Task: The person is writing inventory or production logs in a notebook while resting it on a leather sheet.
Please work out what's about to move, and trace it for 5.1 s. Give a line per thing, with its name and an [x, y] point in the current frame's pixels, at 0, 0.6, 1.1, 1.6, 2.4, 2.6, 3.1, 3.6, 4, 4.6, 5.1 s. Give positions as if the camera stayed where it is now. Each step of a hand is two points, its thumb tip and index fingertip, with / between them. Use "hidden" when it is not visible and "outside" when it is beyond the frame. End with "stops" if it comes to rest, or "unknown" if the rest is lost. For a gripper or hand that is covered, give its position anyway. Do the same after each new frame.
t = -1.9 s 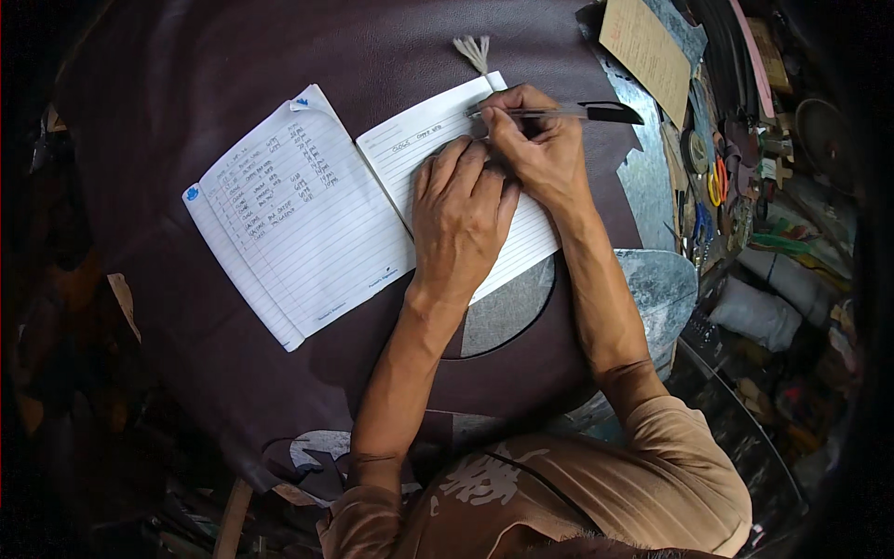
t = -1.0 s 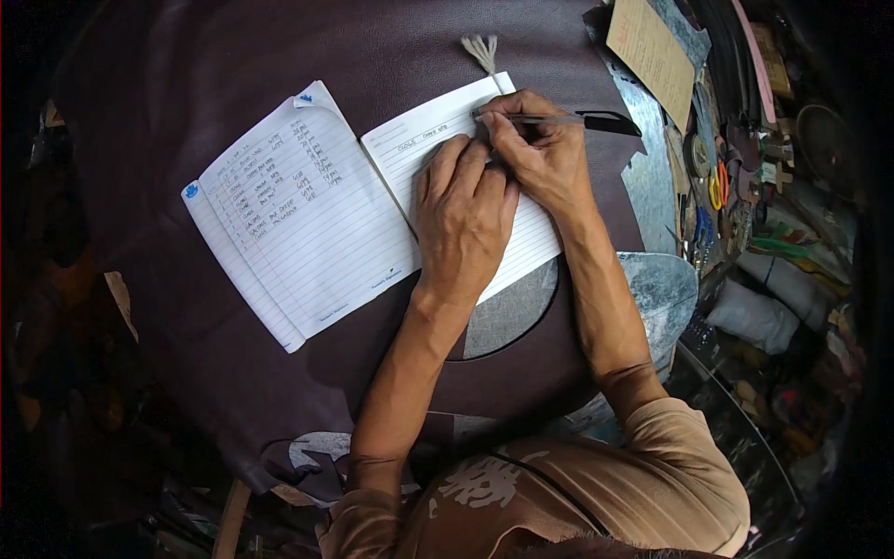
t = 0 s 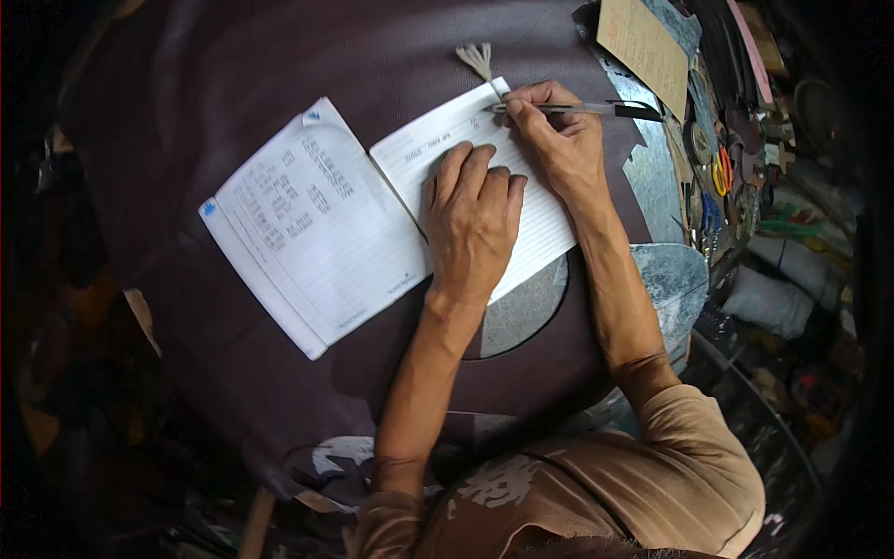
clear ballpoint pen with black cap: [576, 109] [554, 120] [555, 120] [557, 121] [559, 123] [558, 124] [558, 123] [585, 111] [589, 150] [521, 162] [510, 166]
left hand: [521, 183]/[503, 173] [512, 188]/[497, 175] [512, 187]/[498, 171] [514, 187]/[499, 171] [514, 186]/[498, 172] [514, 186]/[497, 172] [513, 186]/[496, 171] [491, 171]/[474, 160] [364, 163]/[349, 140] [400, 170]/[371, 143] [406, 174]/[374, 143]
right hand: [512, 106]/[504, 103] [492, 119]/[487, 117] [494, 117]/[488, 116] [496, 118]/[490, 113] [498, 122]/[494, 122] [498, 122]/[492, 121] [497, 124]/[492, 122] [525, 95]/[516, 94] [523, 110]/[510, 105] [449, 161]/[452, 157] [439, 167]/[442, 163]

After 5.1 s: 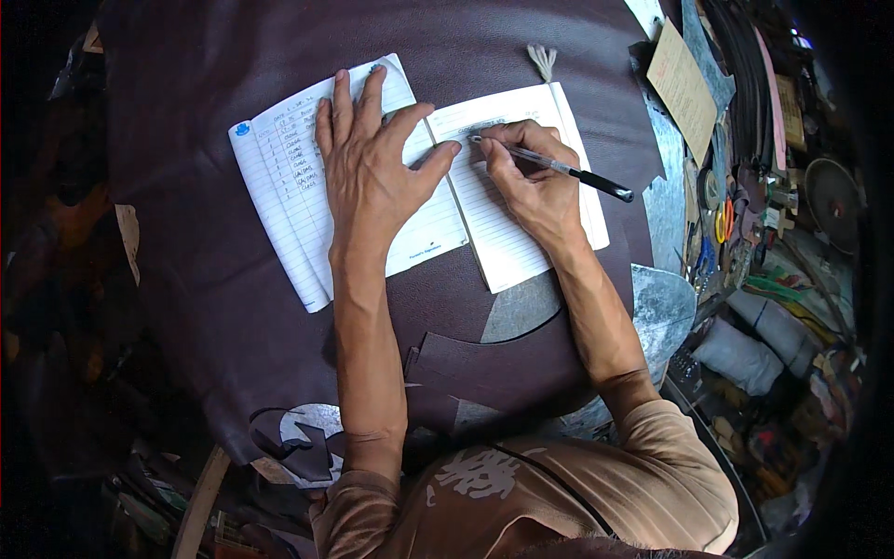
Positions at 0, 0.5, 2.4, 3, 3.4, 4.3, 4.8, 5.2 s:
clear ballpoint pen with black cap: [552, 165] [545, 165] [550, 168] [552, 168] [553, 169] [556, 171] [618, 165] [573, 161]
right hand: [485, 148]/[487, 146] [479, 149]/[482, 145] [481, 151]/[486, 150] [485, 149]/[488, 149] [486, 147]/[489, 147] [489, 147]/[494, 148] [562, 114]/[562, 99] [512, 138]/[512, 133]

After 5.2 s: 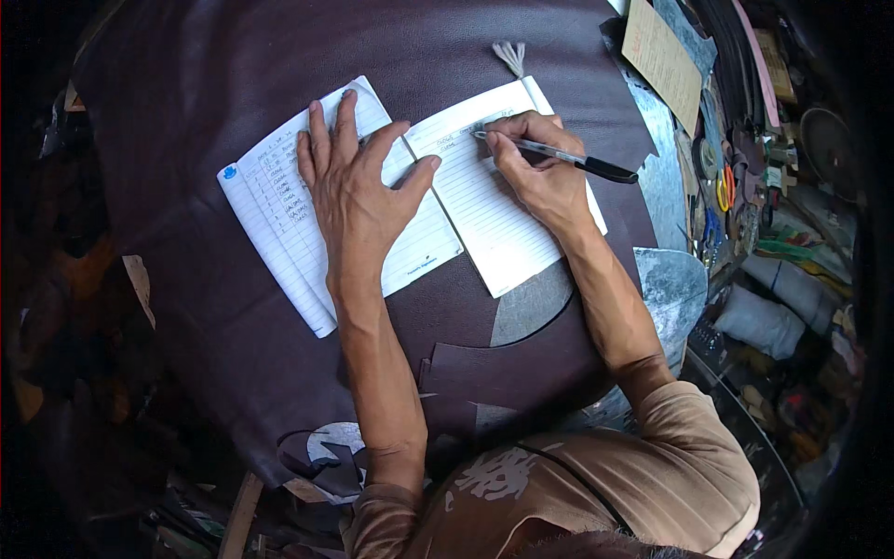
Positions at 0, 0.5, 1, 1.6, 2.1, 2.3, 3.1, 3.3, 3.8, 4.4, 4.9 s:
clear ballpoint pen with black cap: [556, 154] [550, 153] [562, 148] [619, 122] [612, 129] [652, 123] [558, 144] [565, 142] [513, 130] [505, 131] [513, 127]
left hand: [429, 165]/[401, 128] [437, 171]/[407, 128] [437, 173]/[407, 127] [414, 166]/[403, 120] [392, 147]/[394, 122] [395, 154]/[394, 125] [423, 160]/[407, 120] [430, 162]/[412, 119] [438, 166]/[419, 119] stops
right hand: [491, 141]/[491, 135] [488, 141]/[487, 141] [497, 136]/[494, 135] [561, 103]/[550, 90] [570, 93]/[569, 72] [617, 84]/[616, 63] [498, 130]/[490, 119] [510, 121]/[500, 104] [451, 137]/[446, 138] [447, 142]/[443, 145] [454, 140]/[448, 145]

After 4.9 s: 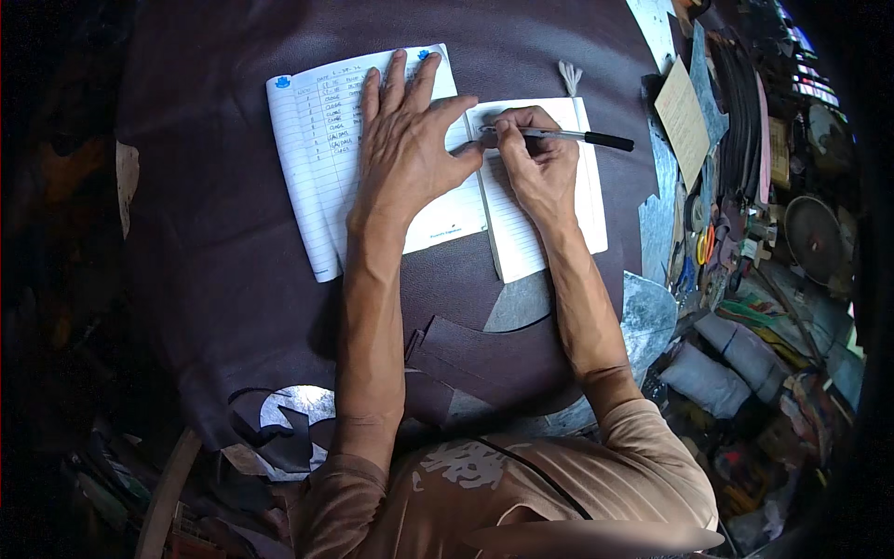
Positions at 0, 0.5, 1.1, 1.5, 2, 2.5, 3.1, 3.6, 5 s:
clear ballpoint pen with black cap: [557, 134] [559, 135] [558, 138] [562, 137] [736, 187] [650, 124] [574, 179] [579, 175] [603, 176]
right hand: [502, 129]/[493, 132] [503, 127]/[496, 132] [503, 128]/[497, 135] [507, 131]/[502, 132] [723, 143]/[726, 116] [609, 104]/[597, 100] [531, 150]/[524, 140] [535, 148]/[531, 139] [597, 142]/[578, 117]

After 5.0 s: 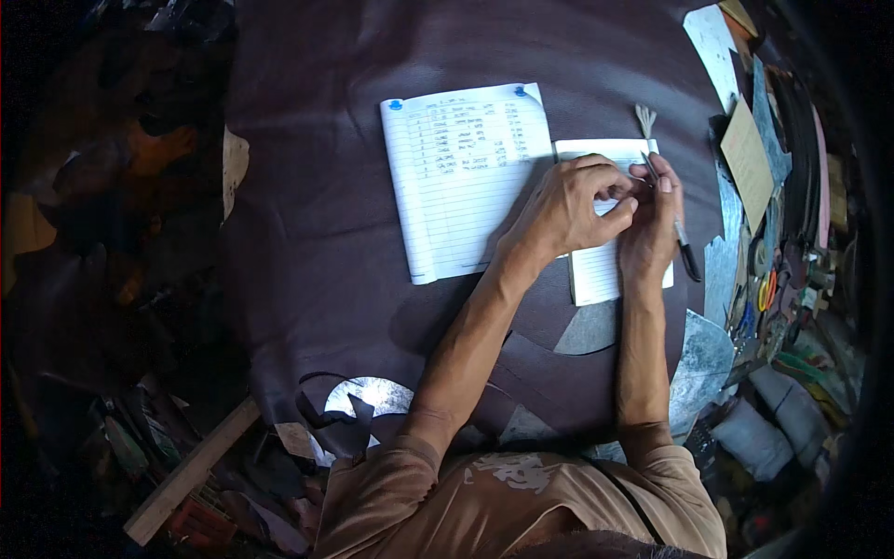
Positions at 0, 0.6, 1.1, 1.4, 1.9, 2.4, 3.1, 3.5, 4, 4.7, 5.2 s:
clear ballpoint pen with black cap: [670, 214] [596, 142] [587, 139] [578, 139] [585, 143] [720, 207] [655, 216] [661, 216] [744, 238] [660, 200] [653, 196]
left hand: [626, 204]/[626, 185] [610, 272]/[598, 260] [611, 266]/[595, 258] [609, 266]/[594, 261] [608, 266]/[595, 260] [613, 267]/[603, 252] [610, 266]/[604, 252] [564, 143]/[563, 138] [570, 191]/[562, 138] [568, 188]/[568, 144] [571, 183]/[569, 144]
right hand: [666, 182]/[651, 157] [560, 127]/[550, 123] [555, 126]/[544, 118] [548, 127]/[541, 119] [553, 129]/[544, 123] [687, 157]/[681, 144] [631, 183]/[627, 172] [627, 181]/[627, 171] [726, 198]/[722, 182] [621, 175]/[614, 171] [609, 176]/[601, 174]

